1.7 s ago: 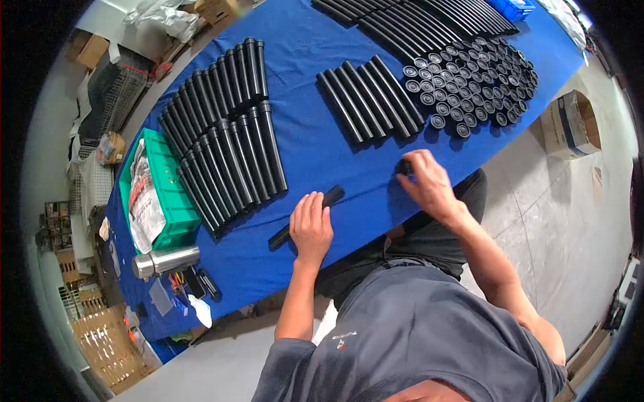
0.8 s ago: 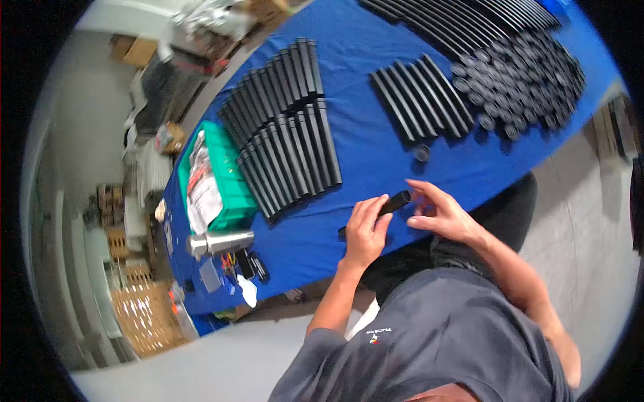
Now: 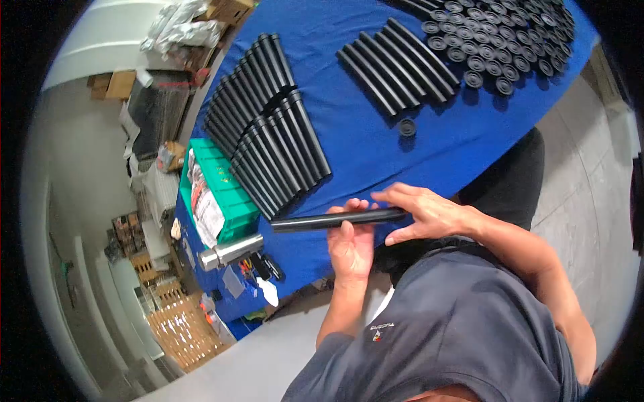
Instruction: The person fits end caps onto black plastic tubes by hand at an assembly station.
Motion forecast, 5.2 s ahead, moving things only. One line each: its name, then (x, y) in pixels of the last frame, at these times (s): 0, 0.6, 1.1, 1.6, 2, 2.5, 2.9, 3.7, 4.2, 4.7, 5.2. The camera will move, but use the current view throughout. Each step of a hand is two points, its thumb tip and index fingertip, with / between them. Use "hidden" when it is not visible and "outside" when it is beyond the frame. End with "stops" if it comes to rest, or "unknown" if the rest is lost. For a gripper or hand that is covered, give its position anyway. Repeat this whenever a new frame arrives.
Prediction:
black plastic tube: (339, 219) (376, 206) (386, 208) (387, 203) (390, 200) (391, 198) (360, 209) (386, 203) (386, 204) (378, 207) (336, 204)
left hand: (351, 225)/(344, 208) (374, 216)/(364, 203) (380, 222)/(376, 202) (382, 222)/(374, 206) (384, 222)/(376, 203) (387, 220)/(380, 201) (361, 213)/(355, 199) (381, 214)/(374, 201) (382, 219)/(375, 202) (389, 227)/(396, 211) (360, 198)/(352, 183)
right hand: (388, 236)/(376, 194) (396, 211)/(381, 192) (404, 213)/(386, 195) (405, 208)/(388, 189) (405, 205)/(392, 189) (404, 200)/(396, 189) (400, 220)/(385, 190) (406, 207)/(388, 190) (405, 209)/(391, 190) (396, 205)/(399, 190) (415, 143)/(392, 125)

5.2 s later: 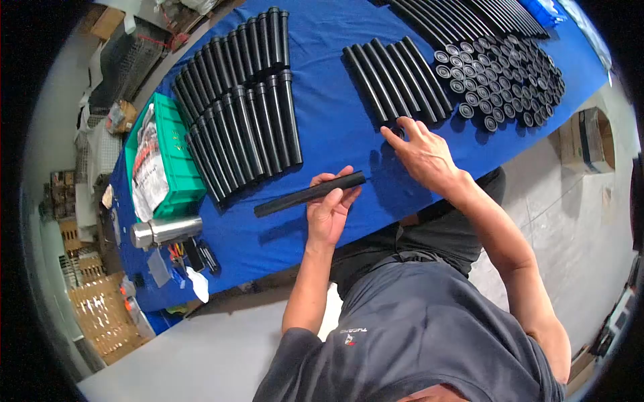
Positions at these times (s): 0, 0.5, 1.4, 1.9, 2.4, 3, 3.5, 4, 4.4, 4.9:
black plastic tube: (310, 194) (309, 193) (306, 192) (326, 197) (335, 193) (341, 192) (341, 193) (342, 192) (347, 192) (349, 194)
round black end cap: (396, 133) (378, 178) (371, 179) (385, 182) (391, 180) (399, 180) (399, 183) (398, 179) (403, 182) (398, 184)
left hand: (338, 192)/(331, 175) (335, 191)/(326, 176) (335, 189)/(328, 177) (328, 202)/(324, 178) (327, 198)/(327, 185) (329, 199)/(328, 183) (328, 202)/(330, 187) (333, 202)/(331, 187) stops
right hand: (403, 150)/(388, 128) (371, 189)/(369, 169) (365, 190)/(359, 169) (371, 194)/(369, 179) (377, 191)/(376, 176) (382, 187)/(380, 172) (382, 193)/(381, 177) (387, 196)/(383, 165) (388, 191)/(385, 179) (390, 194)/(387, 177)

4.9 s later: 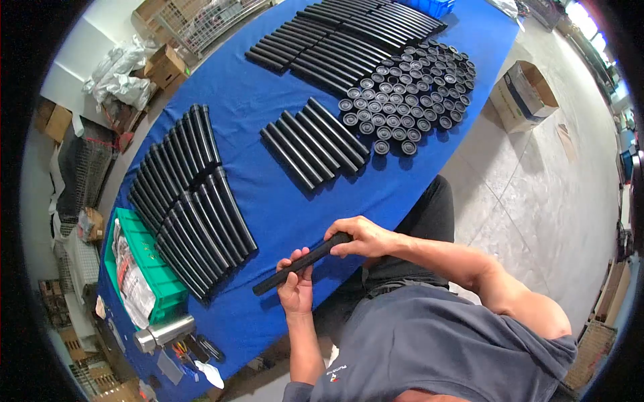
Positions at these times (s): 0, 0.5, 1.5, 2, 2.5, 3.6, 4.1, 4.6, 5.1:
black plastic tube: (302, 263) (301, 263) (299, 263) (299, 264) (301, 263) (300, 264) (298, 265) (314, 268) (281, 281)
round black end cap: (342, 239) (342, 242) (342, 247) (342, 246) (343, 247) (341, 247) (340, 248) (362, 233) (271, 231)
left hand: (292, 276)/(286, 261) (292, 276)/(285, 263) (288, 275)/(284, 258) (287, 275)/(284, 260) (290, 274)/(284, 260) (288, 274)/(283, 262) (289, 275)/(282, 263) (298, 296)/(292, 269) (285, 289)/(279, 277)
right hand: (334, 253)/(327, 239) (333, 256)/(328, 240) (332, 258)/(326, 243) (333, 260)/(326, 245) (333, 262)/(327, 243) (331, 261)/(326, 244) (332, 259)/(327, 244) (348, 246)/(346, 237) (332, 247)/(316, 226)

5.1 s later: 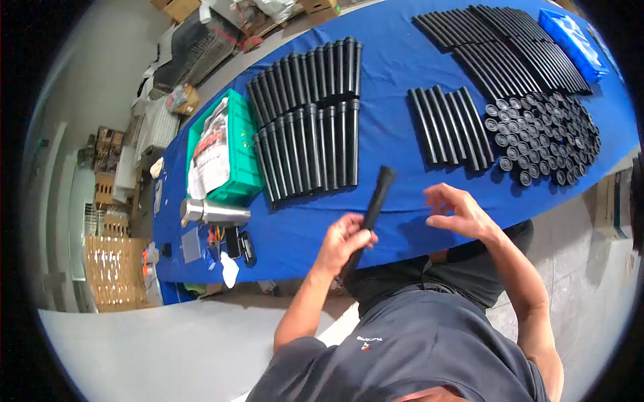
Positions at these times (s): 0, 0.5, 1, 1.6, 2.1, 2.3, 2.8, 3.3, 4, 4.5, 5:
black plastic tube: (367, 224) (315, 82) (303, 77) (305, 76) hidden hidden hidden hidden hidden hidden hidden
round black end cap: (386, 176) (317, 49) (303, 48) (304, 49) hidden hidden hidden hidden hidden hidden hidden
black plastic tube: (424, 126) (424, 126) (424, 126) (424, 126) (424, 126) (424, 126) (407, 129) (392, 184) (391, 184) (393, 186) (413, 175)
round black end cap: (524, 178) (524, 178) (524, 178) (524, 178) (524, 178) (524, 178) (524, 178) (524, 178) (465, 192) (462, 185) (462, 185)
left hand: (368, 232)/(367, 220) (318, 80)/(307, 79) (311, 69)/(301, 70) (314, 68)/(298, 66) (399, 108)/(393, 96) (426, 141)/(425, 121) (417, 133)/(405, 114) (397, 193)/(394, 170) (397, 193)/(393, 170) (398, 193)/(393, 169) (422, 181)/(416, 158)
right hand: (431, 220)/(428, 194) (446, 205)/(444, 193) (446, 203)/(445, 191) (446, 205)/(445, 194) (446, 207)/(446, 195) (446, 206)/(447, 196) (455, 204)/(460, 195) (518, 184)/(537, 181) (475, 201)/(486, 181) (474, 208)/(492, 186) (451, 183)/(452, 169)

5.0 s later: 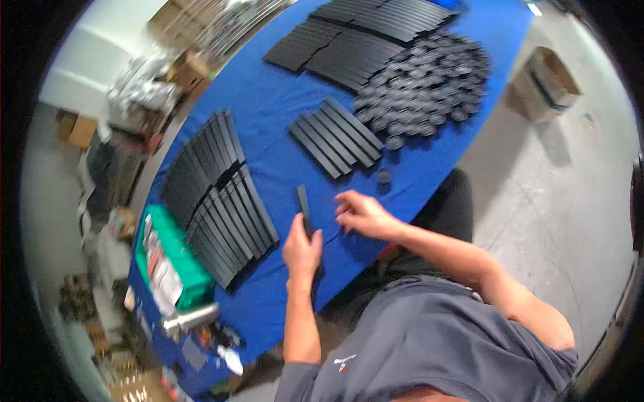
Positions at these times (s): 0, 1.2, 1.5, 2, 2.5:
black plastic tube: (308, 229) (316, 280) (367, 228) (293, 254) (311, 279)
left hand: (318, 230)/(300, 214) (319, 288)/(312, 273) (364, 246)/(357, 234) (302, 258)/(294, 246) (315, 292)/(310, 292)
right hand: (339, 219)/(337, 201) (330, 283)/(316, 271) (385, 224)/(372, 218) (332, 256)/(317, 237) (330, 281)/(322, 269)

